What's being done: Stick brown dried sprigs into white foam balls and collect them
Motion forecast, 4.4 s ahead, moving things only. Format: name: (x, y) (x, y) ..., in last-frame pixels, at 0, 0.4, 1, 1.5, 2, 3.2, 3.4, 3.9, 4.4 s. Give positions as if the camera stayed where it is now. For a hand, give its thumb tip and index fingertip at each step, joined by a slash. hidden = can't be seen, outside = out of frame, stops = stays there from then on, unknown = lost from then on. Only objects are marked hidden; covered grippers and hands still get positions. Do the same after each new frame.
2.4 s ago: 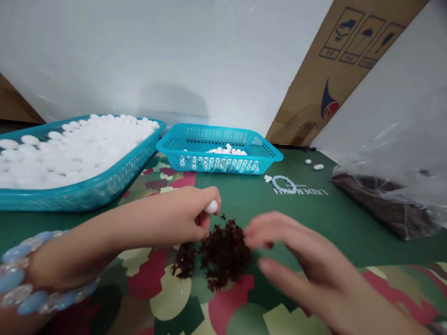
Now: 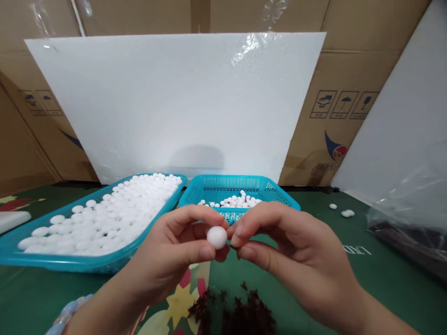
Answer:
white foam ball: (217, 237) (219, 245) (221, 246) (221, 248) (227, 253) (221, 257) (216, 252) (221, 252) (244, 186)
brown dried sprig: (231, 245) (233, 250) (233, 250) (236, 254) (235, 253) (229, 254) (224, 245) hidden hidden
left hand: (219, 245)/(220, 221) (224, 261)/(221, 235) (226, 263)/(223, 238) (226, 263)/(221, 247) (236, 263)/(236, 270) (229, 285)/(209, 253) (226, 272)/(207, 246) (227, 258)/(211, 246) (175, 194)/(173, 181)
right hand: (234, 243)/(235, 253) (236, 247)/(238, 257) (235, 247)/(237, 255) (233, 244)/(237, 252) (232, 240)/(246, 254) (223, 266)/(233, 262) (226, 260)/(223, 263) (221, 264)/(218, 236) (241, 195)/(236, 190)

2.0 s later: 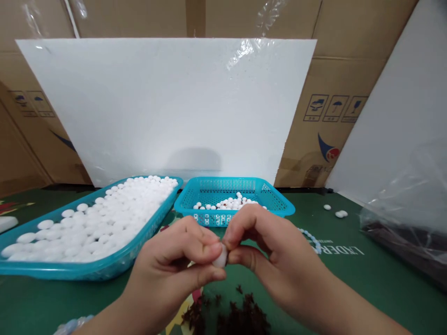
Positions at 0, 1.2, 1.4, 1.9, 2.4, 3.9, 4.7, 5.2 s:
white foam ball: (219, 256) (212, 260) (207, 256) (212, 255) (239, 188) hidden hidden hidden
brown dried sprig: (228, 256) (220, 257) (215, 248) hidden hidden hidden hidden hidden
left hand: (229, 266)/(228, 273) (220, 289)/(200, 257) (216, 276)/(198, 249) (220, 262)/(202, 250) (169, 197)/(167, 183) (118, 211)/(130, 196) (194, 249)/(199, 235) (225, 256)/(232, 234)
right hand: (226, 243)/(238, 257) (215, 270)/(224, 265) (217, 263)/(214, 266) (212, 268)/(209, 239) (236, 197)/(231, 192) (229, 311)/(209, 334) (243, 242)/(243, 252) (242, 230)/(242, 240)

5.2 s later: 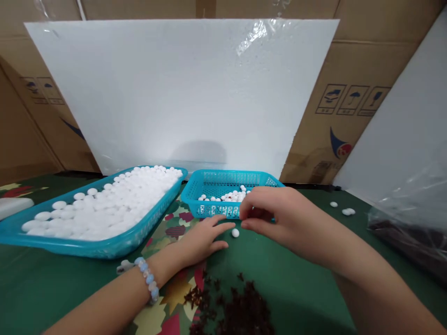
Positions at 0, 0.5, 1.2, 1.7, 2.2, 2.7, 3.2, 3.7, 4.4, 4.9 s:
white foam ball: (235, 233) hidden hidden (212, 212) (221, 183) (216, 190) (225, 193) (233, 201) stops
right hand: (246, 219)/(246, 229) (264, 198)/(267, 206) (350, 193)/(350, 194) (242, 226)/(231, 231) (249, 211)/(262, 197) (249, 230)/(240, 214) unknown

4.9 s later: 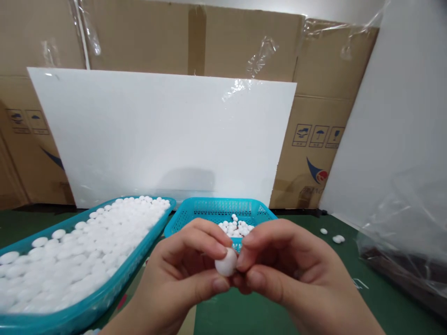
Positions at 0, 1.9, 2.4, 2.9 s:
left hand: (229, 278)/(222, 258) (216, 297)/(207, 294) (231, 325)/(235, 322) (231, 315)/(246, 323)

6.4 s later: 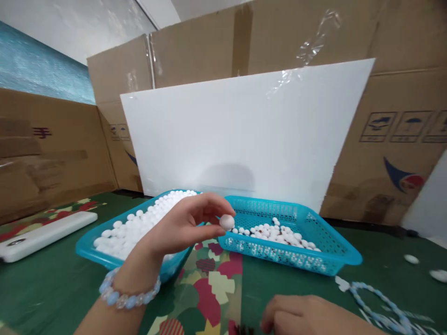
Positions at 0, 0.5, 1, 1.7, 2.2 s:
white foam ball: (227, 221) (247, 235) (275, 256) (288, 275) (296, 279)
brown dried sprig: hidden hidden (318, 287) (316, 299) (325, 295)
left hand: (227, 231)/(233, 218) (247, 255)/(252, 231) (275, 271)/(277, 242) (293, 296)/(305, 272) (309, 294)/(314, 295)
right hand: outside (296, 322)/outside (303, 283)/(318, 267) (303, 296)/(325, 277) (322, 290)/(335, 281)

